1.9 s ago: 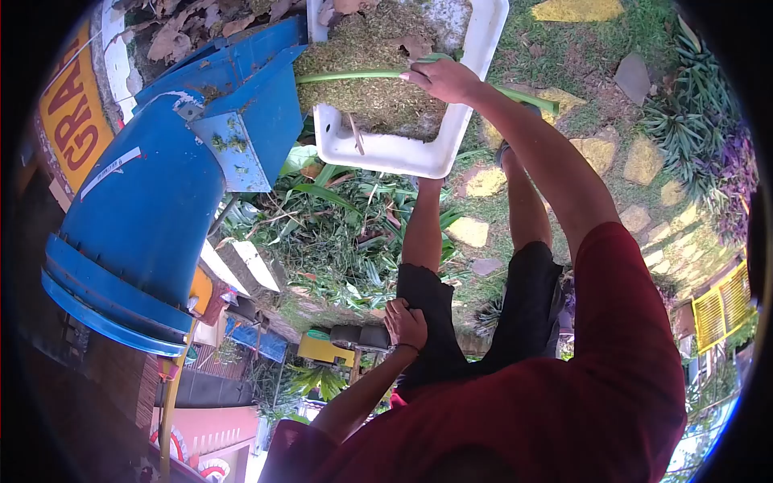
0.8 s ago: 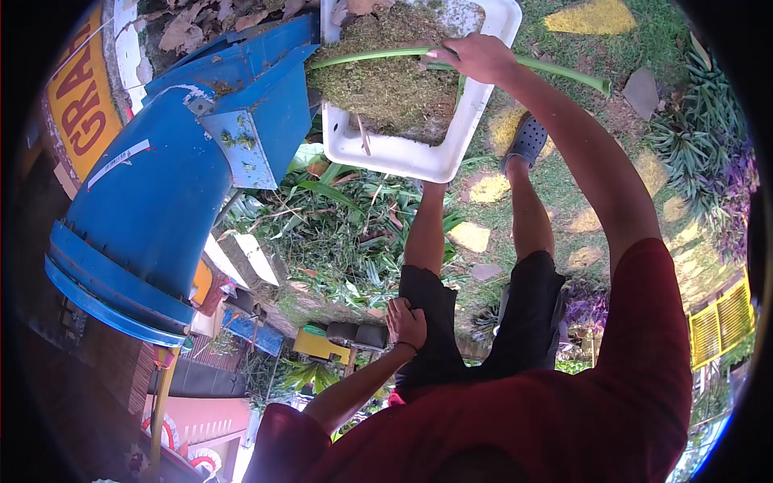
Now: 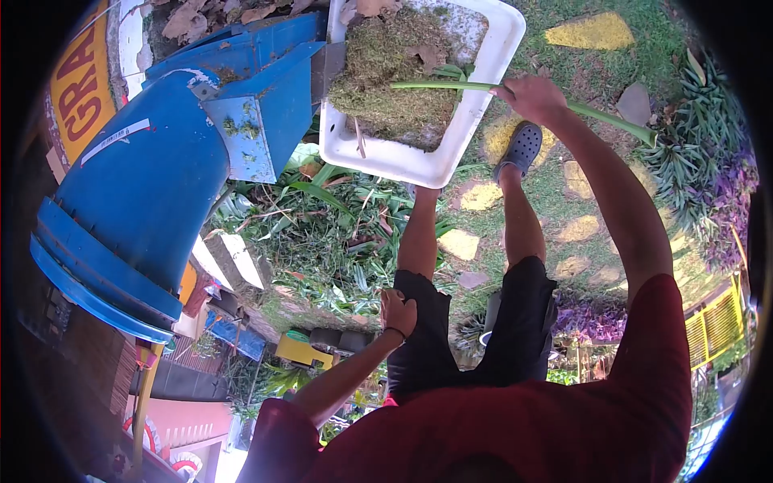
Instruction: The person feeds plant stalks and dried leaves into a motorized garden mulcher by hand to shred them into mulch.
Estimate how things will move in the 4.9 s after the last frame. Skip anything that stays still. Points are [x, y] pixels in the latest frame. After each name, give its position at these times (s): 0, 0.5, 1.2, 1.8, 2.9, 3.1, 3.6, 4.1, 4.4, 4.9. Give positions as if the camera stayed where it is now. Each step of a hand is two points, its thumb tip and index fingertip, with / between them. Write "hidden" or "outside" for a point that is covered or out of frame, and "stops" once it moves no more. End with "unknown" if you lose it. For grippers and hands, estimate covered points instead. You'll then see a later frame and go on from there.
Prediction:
long thick green stalk: [529, 95] [513, 152] [504, 148] [508, 181] [502, 197] [506, 197] [514, 207] [569, 256] [586, 340] [537, 398]
handful of dried brown leaves: [374, 8] outside [397, 15] [425, 62] [423, 100] [433, 118] [387, 103] [318, 206] [231, 431] [116, 445]
left hand: [406, 300]/[399, 297] [400, 21]/[414, 7] [386, 18]/[399, 3] [435, 80]/[444, 62] [436, 106]/[441, 88] [432, 124]/[436, 108] [394, 89]/[394, 80] [320, 181]/[305, 152] [217, 416]/[187, 392] [109, 463]/[98, 456]
right hand: [496, 92]/[514, 93] [512, 154]/[522, 163] [515, 157]/[519, 168] [512, 183]/[518, 191] [498, 196]/[506, 203] [505, 197]/[514, 207] [507, 208]/[518, 206] [558, 257]/[581, 258] [558, 341]/[588, 326] [522, 406]/[550, 393]

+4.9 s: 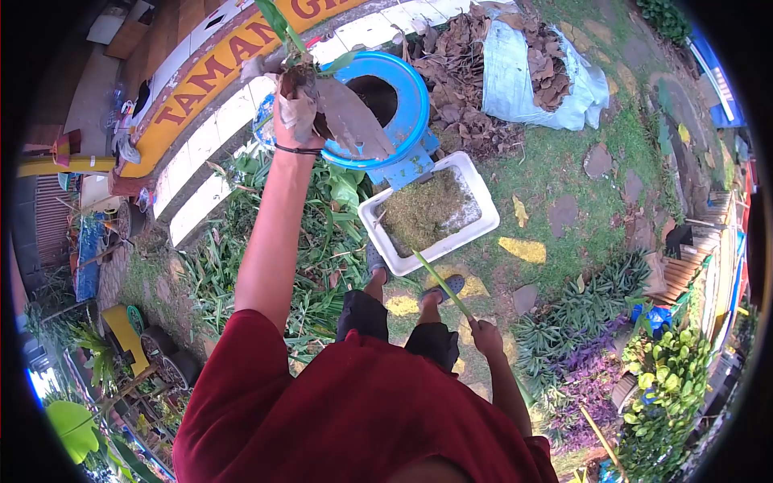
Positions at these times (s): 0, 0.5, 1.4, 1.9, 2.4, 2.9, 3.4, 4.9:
long thick green stalk: [475, 324] [474, 331] [470, 307] [473, 305] [466, 303] [431, 204] [473, 229] [498, 290]
handful of dried brown leaves: [326, 109] [379, 101] [357, 111] [342, 99] [356, 116] [348, 104] hidden hidden
left hand: [302, 80]/[306, 65] [375, 90]/[368, 82] [369, 102]/[364, 94] [370, 78]/[356, 72] [374, 85]/[358, 84] [345, 72]/[348, 83] [338, 147]/[339, 140] [339, 309]/[343, 308]
right hand: [472, 319]/[477, 331] [471, 326]/[474, 340] [469, 307]/[475, 322] [470, 301]/[476, 317] [464, 303]/[470, 318] [428, 205]/[443, 220] [466, 231]/[473, 250] [497, 290]/[491, 310]

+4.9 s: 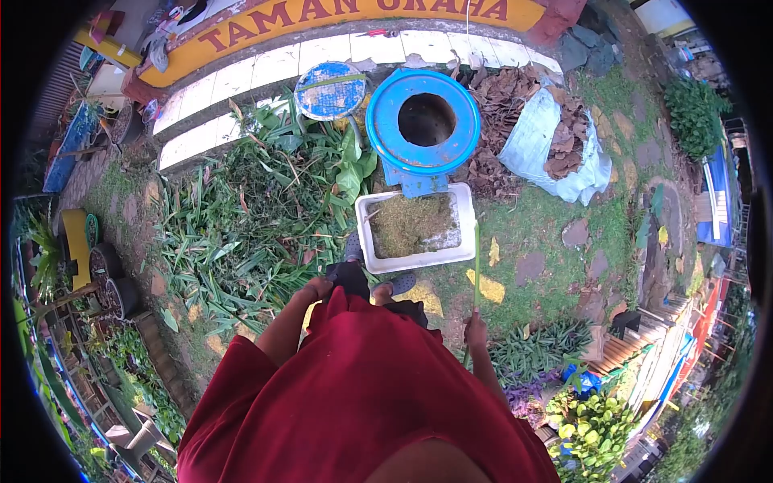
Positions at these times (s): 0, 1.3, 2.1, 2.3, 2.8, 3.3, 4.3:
long thick green stalk: [476, 308] [369, 247] [419, 248] [431, 278] [439, 301] [445, 310] [509, 132]
thin flat green stalk: [331, 81] [331, 85] [332, 78] [355, 86] [428, 123] [434, 139] [434, 139]
left hand: [330, 285]/[331, 284] [307, 90]/[309, 83] [289, 78]/[294, 79] [317, 80]/[320, 79] [414, 101]/[418, 93] [293, 295]/[300, 286] [295, 245]/[298, 238]
right hand: [476, 308]/[465, 323] [368, 242]/[369, 261] [416, 242]/[420, 263] [429, 274]/[431, 290] [439, 295]/[439, 310] [447, 312]/[448, 322] [478, 132]/[489, 134]

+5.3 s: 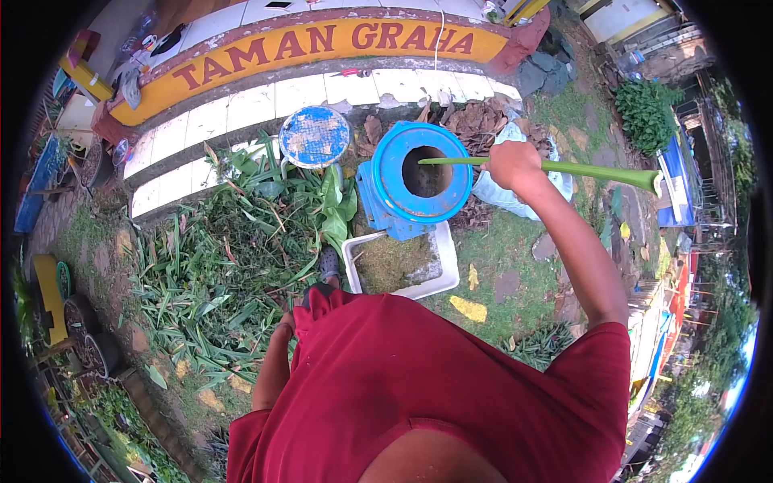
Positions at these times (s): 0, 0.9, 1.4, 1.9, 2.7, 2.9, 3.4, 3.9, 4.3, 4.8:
long thick green stalk: [531, 165] [490, 314] [472, 330] [455, 339] [380, 325] [378, 338] [385, 341] [383, 336] [366, 330] [386, 319]
bunch of broad green leaves: [337, 208] [337, 208] [337, 208] [337, 208] [337, 208] [337, 208] [340, 206] [319, 214] [245, 212] [163, 233]
left hand: [301, 314]/[298, 309] [325, 323]/[321, 321] [325, 336]/[328, 331] [330, 350]/[327, 343] [311, 238]/[294, 228] [321, 225]/[302, 212] [347, 219]/[325, 206] [315, 221]/[313, 213] [240, 220]/[239, 218] [159, 243]/[165, 241]
right hand: [487, 168]/[504, 166] [488, 297]/[478, 309] [468, 322]/[461, 326] [449, 342]/[451, 341] [377, 323]/[382, 332] [378, 336]/[382, 347] [381, 344]/[383, 355] [380, 339]/[385, 349] [363, 331]/[374, 341] [381, 320]/[392, 330]

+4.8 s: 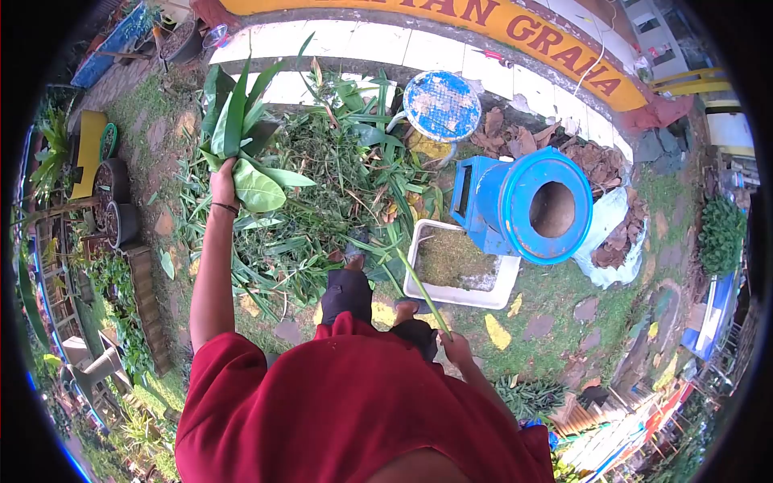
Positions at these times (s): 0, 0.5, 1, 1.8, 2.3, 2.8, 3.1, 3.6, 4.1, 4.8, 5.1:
long thick green stalk: [446, 332] [473, 361] [472, 379] [459, 396] [453, 409] [479, 402] [541, 371] [591, 311] [639, 337] [631, 317] [617, 283]
bunch of broad green leaves: [242, 145] [204, 169] [614, 212] [613, 204] [604, 212] [599, 250] [582, 236] [609, 256] [607, 269] stops
dry pale brown stalk: hidden [222, 49] [637, 43] [563, 158] [541, 186] [532, 185] [535, 180] [532, 192] [528, 205] [448, 232] [452, 258]
left hand: [232, 156]/[240, 155] [215, 172]/[217, 160] [549, 153]/[561, 129] [581, 157]/[585, 162] [574, 182]/[569, 173] [547, 218]/[558, 203] [560, 226]/[556, 218] [560, 224]/[560, 212] [516, 215]/[514, 195] [454, 232]/[451, 235] [450, 261]/[448, 263]
right hand: [442, 332]/[445, 344] [469, 359]/[467, 368] [471, 376]/[465, 383] [461, 393]/[452, 399] [455, 408]/[443, 413] [480, 400]/[468, 405] [542, 370]/[535, 375] [582, 284]/[583, 287] [633, 327]/[637, 337] [613, 295]/[616, 299] [598, 266]/[598, 266]

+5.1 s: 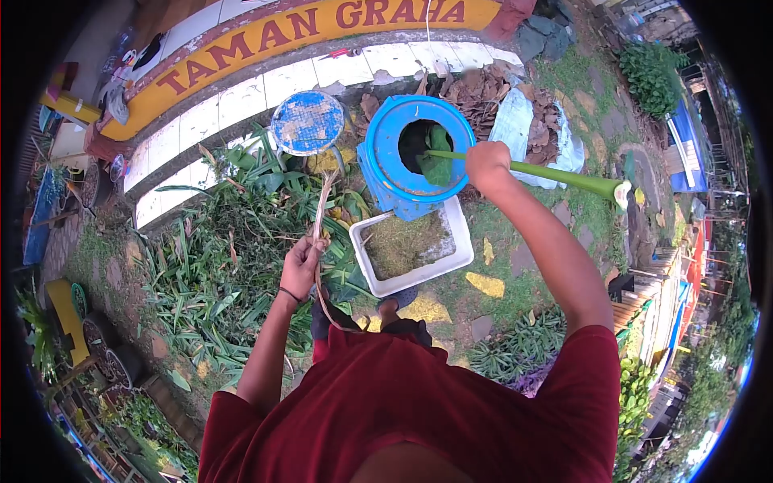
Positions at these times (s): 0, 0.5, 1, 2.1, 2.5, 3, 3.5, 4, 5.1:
long thick green stalk: [513, 165] [549, 140] [513, 137] [490, 132] [491, 177] [530, 137] [538, 170] [512, 158] [497, 137]
dry pale brown stalk: [318, 239] [298, 267] [297, 276] [296, 287] [301, 279] [322, 274] [332, 280] [309, 306] [299, 205]
left hand: [321, 243]/[325, 245] [301, 274]/[303, 276] [298, 284]/[300, 286] [297, 301]/[300, 303] [301, 299]/[303, 301] [320, 293]/[320, 296] [330, 301]/[327, 303] [316, 313]/[319, 317] [302, 216]/[304, 221]
right hand: [479, 163]/[482, 164] [504, 150]/[513, 147] [477, 151]/[479, 147] [460, 153]/[459, 148] [445, 167]/[454, 169] [486, 155]/[496, 149] [503, 169]/[503, 165] [480, 163]/[480, 163] [461, 141]/[462, 141]

